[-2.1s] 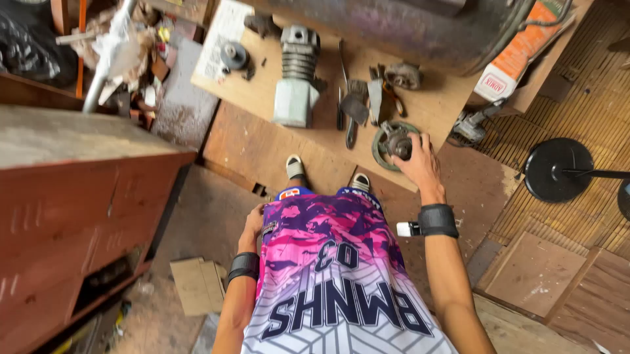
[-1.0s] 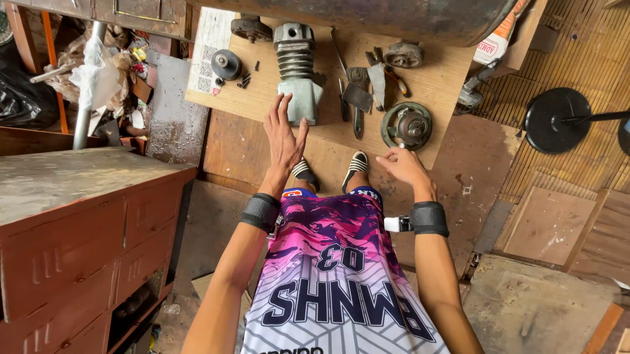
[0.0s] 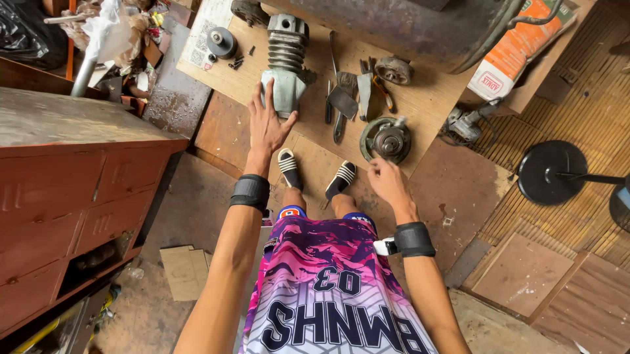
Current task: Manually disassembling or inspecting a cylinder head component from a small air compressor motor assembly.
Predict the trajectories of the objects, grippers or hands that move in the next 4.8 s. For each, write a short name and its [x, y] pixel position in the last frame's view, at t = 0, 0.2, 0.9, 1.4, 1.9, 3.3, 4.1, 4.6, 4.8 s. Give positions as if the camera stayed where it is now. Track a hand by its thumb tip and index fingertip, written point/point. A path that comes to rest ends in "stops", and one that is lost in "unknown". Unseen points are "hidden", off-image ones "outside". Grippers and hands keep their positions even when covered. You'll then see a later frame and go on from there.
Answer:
grey-green compressor pump with finned cylinder: [285, 67] [285, 67] [285, 67] [285, 67] [285, 67] [273, 59] [268, 62] [269, 62] [276, 63]
grey piece of sandpaper: [343, 101] [343, 101] [343, 101] [343, 101] [328, 89] [277, 83] [278, 77] [281, 75] [279, 80]
left hand: [295, 113]/[268, 78] [297, 108]/[269, 72] [298, 108]/[276, 73] [295, 110]/[266, 74] [293, 109]/[259, 72] [284, 106]/[265, 77] [283, 93]/[285, 101] [276, 93]/[258, 71] [281, 102]/[259, 77]
right hand: [375, 164]/[377, 158] [369, 157]/[368, 150] [391, 153]/[406, 138] [340, 142]/[342, 138] [325, 101]/[338, 80] [292, 98]/[293, 76] [287, 76]/[298, 59] [290, 73]/[301, 72] [289, 89]/[292, 76]

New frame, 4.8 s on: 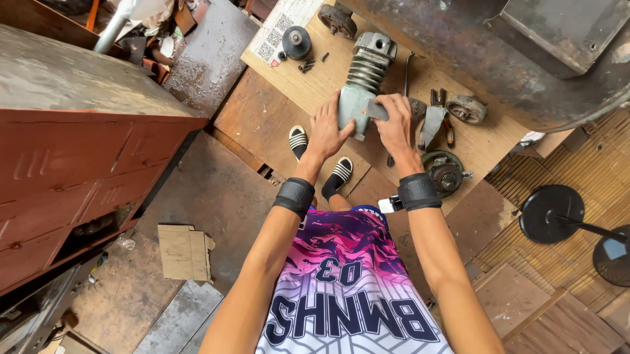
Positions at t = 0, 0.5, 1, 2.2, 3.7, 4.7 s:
grey-green compressor pump with finned cylinder: [364, 84] [364, 81] [364, 73] [372, 70] stops
grey piece of sandpaper: [378, 110] [368, 104] [369, 98] [369, 107] [369, 95] [363, 96]
left hand: [355, 122]/[337, 91] [352, 119]/[336, 88] [373, 128]/[335, 83] [361, 124]/[343, 71] stops
right hand: [369, 113]/[379, 101] [369, 114]/[367, 94] [367, 104]/[367, 84] [370, 119]/[368, 99] [369, 101]/[368, 86] [362, 106]/[362, 89]

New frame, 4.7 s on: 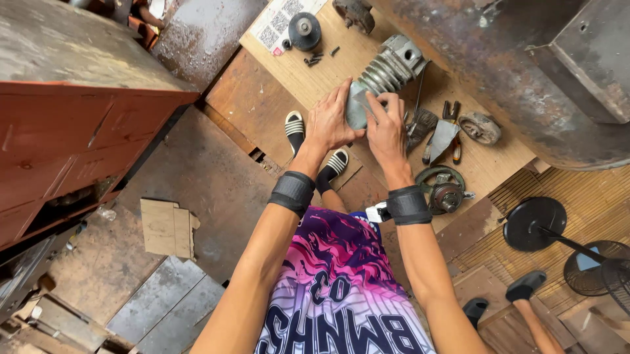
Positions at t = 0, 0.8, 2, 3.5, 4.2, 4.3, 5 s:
grey-green compressor pump with finned cylinder: [381, 78] [380, 78] [374, 79] [374, 89] stops
grey piece of sandpaper: [366, 102] [365, 100] [360, 107] [359, 121] [356, 112] [351, 104] [348, 102]
left hand: [361, 136]/[347, 77] [361, 137]/[347, 77] [361, 132]/[341, 69] [364, 132]/[337, 76] [361, 133]/[336, 91] [362, 136]/[337, 93] [368, 138]/[335, 87]
right hand: [365, 115]/[367, 96] [366, 114]/[368, 94] [365, 120]/[362, 98] [369, 132]/[361, 110] [364, 127]/[358, 104] [362, 118]/[355, 96] [358, 109]/[351, 87]

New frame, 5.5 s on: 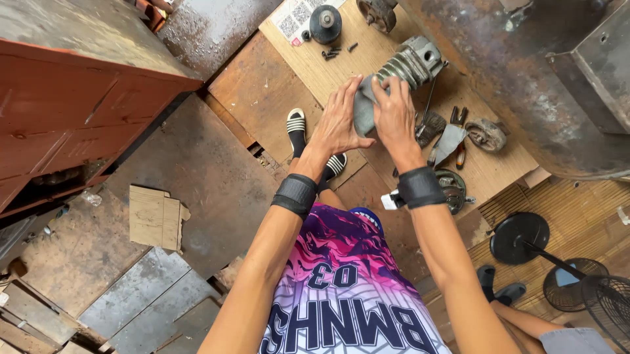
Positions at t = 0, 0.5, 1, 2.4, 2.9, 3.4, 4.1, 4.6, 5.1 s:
grey-green compressor pump with finned cylinder: [395, 77] [396, 75] [392, 72] [388, 79] [390, 83] [389, 81] [383, 80] stops
grey piece of sandpaper: [368, 88] [367, 86] [364, 84] [359, 116] [360, 119] [357, 115] [359, 103] stops
left hand: [372, 141]/[356, 72] [368, 140]/[359, 73] [368, 140]/[358, 73] [373, 141]/[357, 76] [374, 137]/[350, 80] [371, 137]/[340, 91] [363, 142]/[338, 94] stops
right hand: [376, 97]/[373, 75] [376, 98]/[372, 76] [374, 97]/[368, 78] [371, 126]/[361, 107] [372, 131]/[364, 110] [372, 124]/[362, 103] [376, 118]/[356, 101] [361, 122]/[353, 98] [354, 121]/[351, 102]

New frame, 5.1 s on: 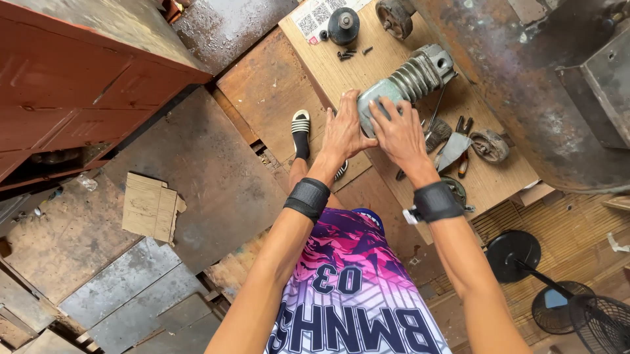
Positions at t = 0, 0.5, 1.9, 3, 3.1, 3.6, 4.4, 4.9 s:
grey-green compressor pump with finned cylinder: [403, 86] [405, 83] [412, 89] [434, 129] [433, 130] [442, 128] [429, 127] [432, 126]
grey piece of sandpaper: [380, 106] [386, 97] [387, 111] [399, 114] [396, 118] [398, 134] [407, 125] [410, 123]
left hand: [380, 143]/[357, 91] [378, 144]/[359, 93] [371, 146]/[363, 96] [402, 101]/[396, 101] [402, 116]/[383, 108] [406, 137]/[392, 128] [414, 134]/[399, 117] [417, 134]/[399, 119]
right hand: [373, 121]/[373, 102] [376, 114]/[376, 96] [379, 124]/[382, 106] [380, 136]/[438, 159] [378, 140]/[437, 159] [391, 154]/[453, 158] [432, 152]/[439, 153] [434, 150]/[442, 152]

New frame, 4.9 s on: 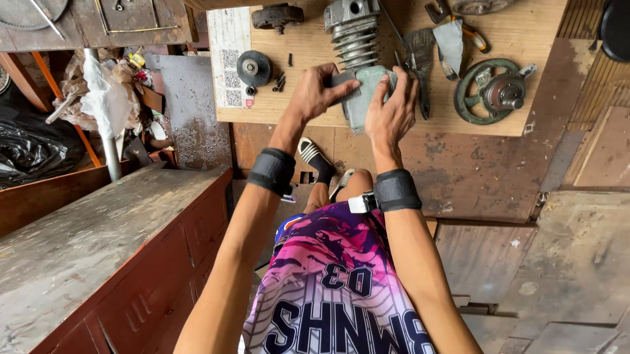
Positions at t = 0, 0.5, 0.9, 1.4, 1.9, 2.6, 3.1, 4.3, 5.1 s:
grey piece of sandpaper: [344, 84] [343, 86] [347, 106] [348, 113] [345, 106] [345, 116] [341, 101] [350, 113] [344, 109]
left hand: [357, 84]/[335, 89] [355, 87]/[334, 92] [358, 110]/[340, 110] [360, 115]/[340, 117] [356, 107]/[341, 114] [356, 113]/[343, 118] [353, 100]/[344, 104] [361, 112]/[350, 109] [356, 112]/[341, 112]

